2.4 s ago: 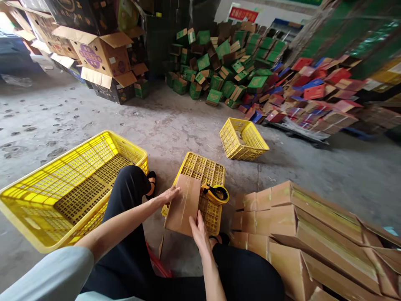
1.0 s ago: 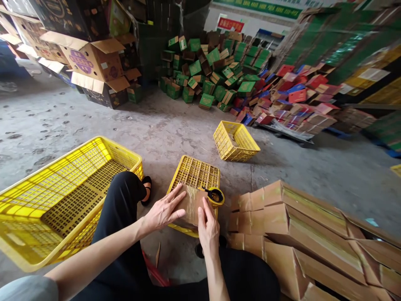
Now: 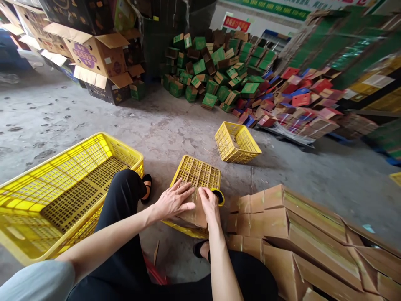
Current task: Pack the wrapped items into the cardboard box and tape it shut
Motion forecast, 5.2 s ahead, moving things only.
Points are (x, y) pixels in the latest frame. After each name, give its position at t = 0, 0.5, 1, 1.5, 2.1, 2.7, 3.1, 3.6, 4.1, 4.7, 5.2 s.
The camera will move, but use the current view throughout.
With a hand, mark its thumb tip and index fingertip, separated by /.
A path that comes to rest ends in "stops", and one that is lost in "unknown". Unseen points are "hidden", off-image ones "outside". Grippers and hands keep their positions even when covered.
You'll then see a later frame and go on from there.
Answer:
small taped brown cardboard box: (193, 208) (189, 209) (191, 207) (189, 212) (182, 206) (184, 211) (191, 209) stops
left hand: (194, 207)/(195, 190) (192, 195)/(195, 188) (188, 236)/(193, 208) (176, 223)/(171, 203) (172, 224)/(173, 215) (188, 203)/(188, 190) (186, 195)/(182, 182) (181, 208)/(181, 196) (182, 206)/(180, 192) (182, 214)/(180, 198) (175, 221)/(173, 203)
right hand: (200, 186)/(197, 190) (197, 195)/(197, 187) (194, 212)/(208, 192) (192, 194)/(191, 192) (187, 222)/(185, 214) (175, 234)/(180, 219) unknown

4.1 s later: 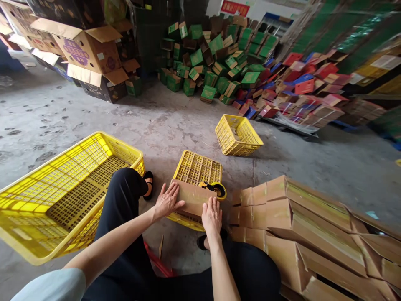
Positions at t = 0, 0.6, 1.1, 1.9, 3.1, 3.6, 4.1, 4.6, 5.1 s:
small taped brown cardboard box: (194, 201) (193, 202) (193, 203) (194, 202) (194, 201) (193, 195) (205, 206) (216, 213) (205, 211)
left hand: (184, 201)/(182, 188) (184, 209)/(183, 193) (177, 216)/(176, 198) (178, 217)/(175, 199) (180, 199)/(176, 185) (185, 196)/(179, 175) (222, 251)/(222, 207) (207, 215)/(205, 192) (205, 219)/(206, 197)
right hand: (205, 204)/(210, 197) (199, 213)/(204, 204) (203, 218)/(210, 210) (179, 207)/(177, 196) (211, 204)/(216, 200) (215, 208)/(219, 202) (226, 210)/(226, 197) (233, 208)/(231, 203) (223, 203)/(221, 199)

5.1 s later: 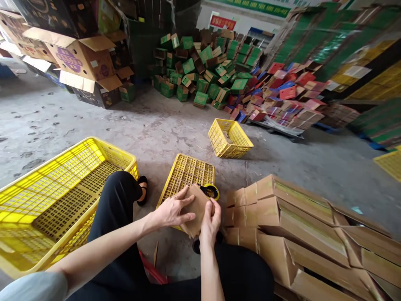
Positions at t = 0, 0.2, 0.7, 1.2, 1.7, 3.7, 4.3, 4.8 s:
small taped brown cardboard box: (196, 211) (195, 206) (195, 204) (193, 202) (195, 206) (197, 208) (181, 196) (185, 205)
left hand: (196, 218)/(197, 197) (193, 226)/(194, 201) (190, 216)/(190, 192) (188, 223)/(190, 197) (187, 223)/(190, 200) (202, 217)/(198, 191) (175, 190)/(172, 174) (166, 187)/(162, 186)
right hand: (213, 201)/(212, 198) (209, 194)/(208, 191) (185, 223)/(191, 205) (192, 200)/(191, 186) (189, 181)/(195, 185) (215, 202)/(211, 196) (186, 210)/(193, 205) (204, 218)/(206, 217)

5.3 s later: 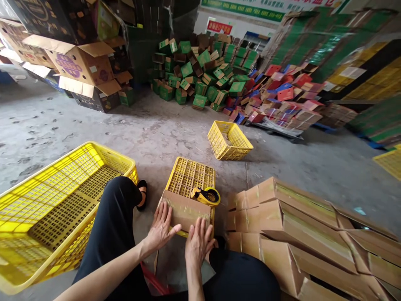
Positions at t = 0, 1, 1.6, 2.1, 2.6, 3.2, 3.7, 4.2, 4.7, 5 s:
left hand: (179, 225)/(173, 207) (190, 223)/(189, 210) (182, 213)/(178, 202) (173, 209)/(170, 198) (177, 208)/(176, 195) (179, 217)/(176, 203) (185, 231)/(182, 213) (180, 224)/(176, 208) (178, 215)/(176, 202) (181, 210)/(177, 197)

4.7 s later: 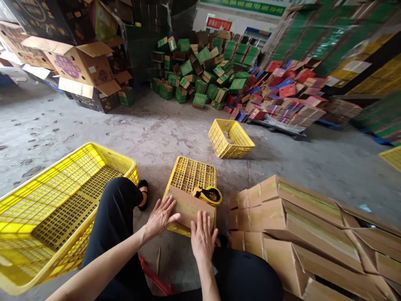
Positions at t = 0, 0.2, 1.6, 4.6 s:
left hand: (179, 215)/(176, 201) (182, 210)/(178, 196) (178, 203)/(179, 192) (179, 200)/(170, 188)
right hand: (194, 222)/(199, 212) (200, 218)/(211, 213) (202, 220)/(213, 215) unknown

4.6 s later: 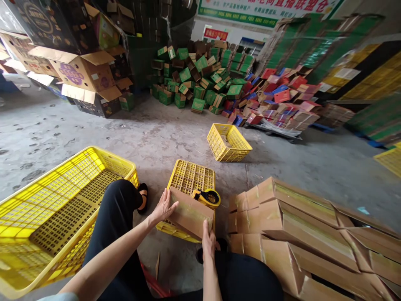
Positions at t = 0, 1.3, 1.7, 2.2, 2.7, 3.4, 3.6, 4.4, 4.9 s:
left hand: (178, 202)/(169, 190) (180, 212)/(176, 202) (176, 210)/(174, 200) (175, 208)/(177, 203) (174, 206)/(178, 202) (171, 209)/(179, 205) (173, 208)/(178, 204) (179, 208)/(177, 198) (186, 220)/(186, 207)

